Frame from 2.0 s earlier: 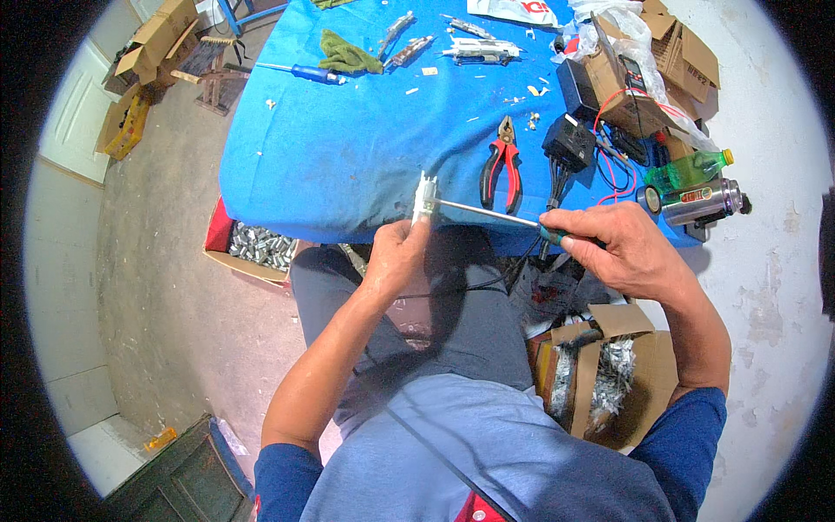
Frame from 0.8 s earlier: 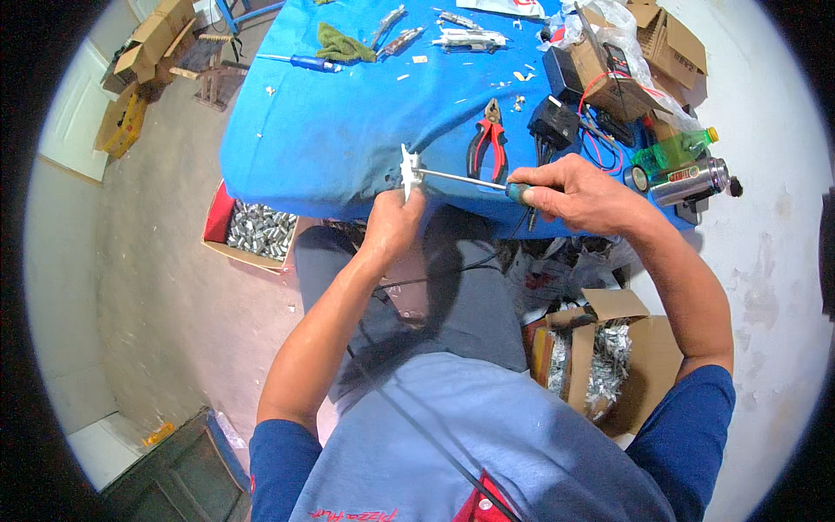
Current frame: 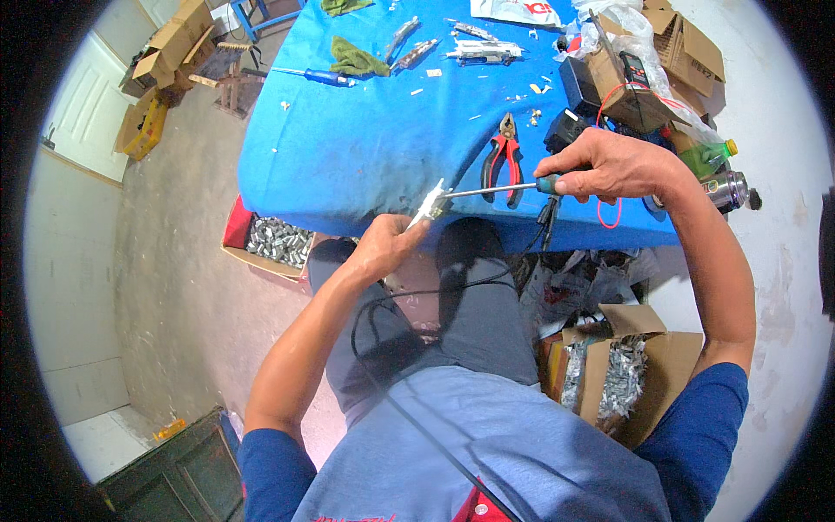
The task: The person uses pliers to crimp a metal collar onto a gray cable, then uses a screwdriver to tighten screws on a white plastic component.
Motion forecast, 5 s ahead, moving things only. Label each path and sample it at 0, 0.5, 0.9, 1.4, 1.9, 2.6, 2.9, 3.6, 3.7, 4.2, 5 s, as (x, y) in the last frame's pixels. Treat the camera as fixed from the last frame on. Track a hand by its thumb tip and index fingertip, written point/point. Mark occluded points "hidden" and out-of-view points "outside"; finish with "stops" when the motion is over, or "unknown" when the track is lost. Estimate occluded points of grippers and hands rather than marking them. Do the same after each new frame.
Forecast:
teal-handled screwdriver: (524, 187) (507, 208) (516, 232) (494, 198) (476, 268) (463, 256) (475, 250) (441, 111) stops
white plastic housing: (429, 206) (413, 201) (406, 199) (404, 199) (396, 193) (403, 188) (404, 186) (396, 199) (400, 199) (408, 203) (408, 190)
left hand: (426, 224)/(413, 247) (416, 220)/(402, 245) (414, 219)/(401, 245) (415, 219)/(403, 248) (403, 216)/(397, 236) (415, 206)/(408, 235) (404, 199)/(399, 236) (379, 203)/(380, 238) (383, 204)/(382, 239) (392, 210)/(400, 242) (396, 190)/(394, 227)
right hand: (561, 190)/(541, 180) (533, 222)/(518, 213) (526, 242)/(514, 221) (520, 210)/(511, 202) (485, 278)/(477, 262) (468, 285)/(474, 257) (485, 281)/(489, 252) (429, 158)/(435, 133) (406, 191)/(408, 163) (410, 204)/(419, 181) (412, 171)/(426, 161)

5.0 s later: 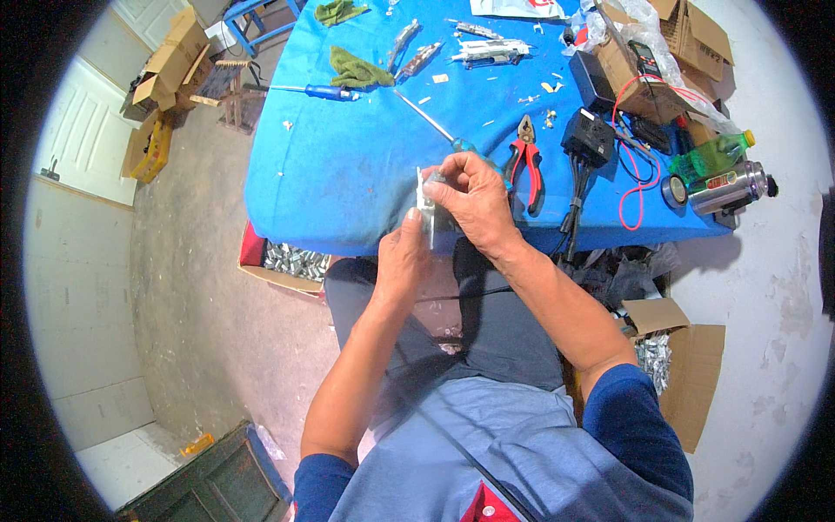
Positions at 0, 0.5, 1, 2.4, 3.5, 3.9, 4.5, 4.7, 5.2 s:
white plastic housing: (425, 206) (442, 227) (438, 250) hidden hidden hidden hidden hidden hidden
small silver motor: (436, 181) (454, 154) hidden (481, 358) (468, 361) stops
left hand: (412, 207)/(414, 245) (424, 230)/(432, 259) (415, 255)/(419, 295) (449, 352)/(462, 362) (453, 339)/(473, 367) (452, 335)/(469, 358) (460, 339)/(473, 357) (460, 342)/(472, 358) (452, 340)/(459, 370)
right hand: (428, 187)/(441, 176) (459, 141)/(467, 140) (466, 238)/(460, 246) (493, 351)/(478, 337) (472, 342)/(464, 346) (468, 374)/(469, 362) (475, 370)/(471, 365) (480, 373)/(475, 369) (480, 367)/(471, 358)

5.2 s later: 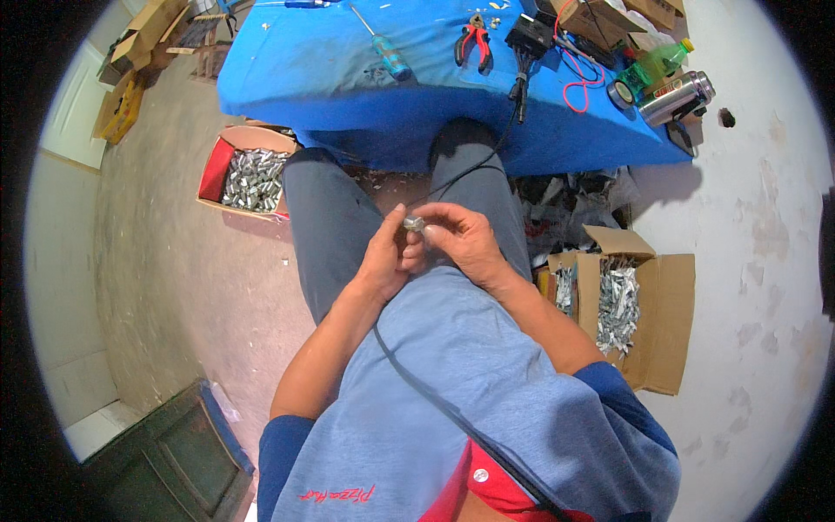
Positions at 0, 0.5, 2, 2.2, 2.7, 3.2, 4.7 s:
small silver motor: (414, 224) (409, 226) (437, 197) (474, 143) hidden hidden hidden
left hand: (399, 204)/(407, 238) (404, 207)/(404, 244) (407, 208)/(406, 243) (415, 210)/(411, 242) (403, 209)/(401, 233) (413, 232)/(425, 218) (389, 215)/(392, 232)
right hand: (429, 229)/(419, 219) (421, 229)/(415, 219) (456, 187)/(440, 185) (492, 138)/(477, 127) (349, 111)/(337, 117) (383, 235)/(386, 238) (397, 9)/(400, 6)

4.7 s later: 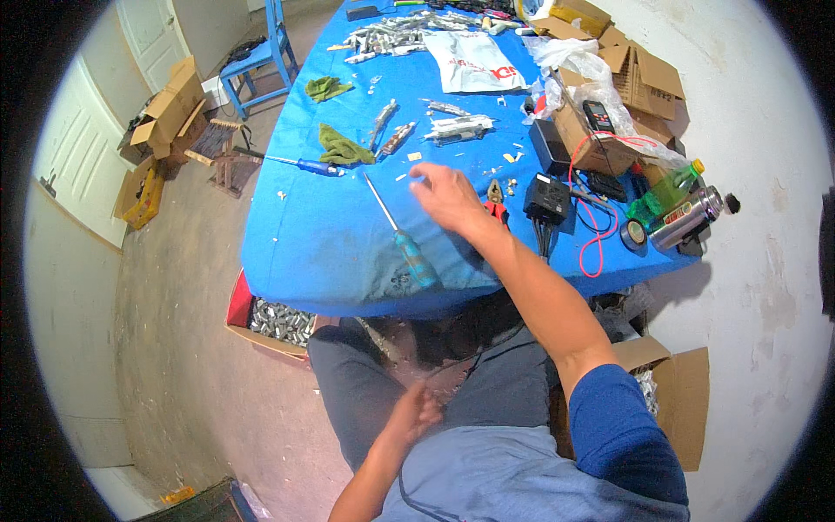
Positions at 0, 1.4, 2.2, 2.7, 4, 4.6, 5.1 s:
teal-handled screwdriver: (401, 236) (401, 236) (401, 236) (401, 236) (394, 236) (447, 254) (473, 333)
rust-stained plastic and metal component: (395, 140) (395, 145) (396, 159) (416, 251) (374, 271) (379, 268) (381, 270)
left hand: (421, 381)/(425, 397) (421, 376)/(425, 393) (421, 375)/(426, 390) (419, 360)/(423, 378) (360, 285)/(371, 312) (374, 286)/(375, 314) (376, 287)/(375, 312)
right hand: (413, 186)/(416, 176) (415, 137)/(399, 124) (413, 172)/(413, 173) (420, 263)/(413, 243) (410, 271)/(423, 246) (471, 272)/(463, 262) (490, 358)/(491, 332)

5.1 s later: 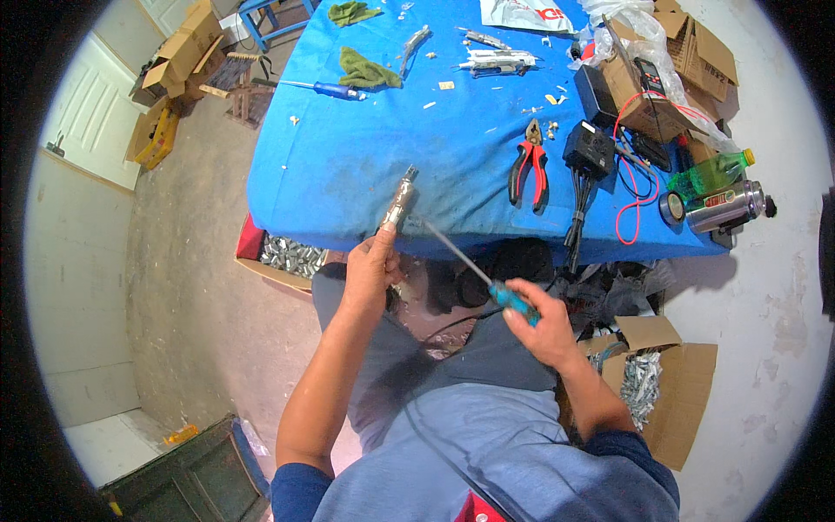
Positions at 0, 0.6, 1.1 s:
right hand: (508, 315)/(512, 286) (522, 315)/(525, 279) (522, 302)/(519, 272)

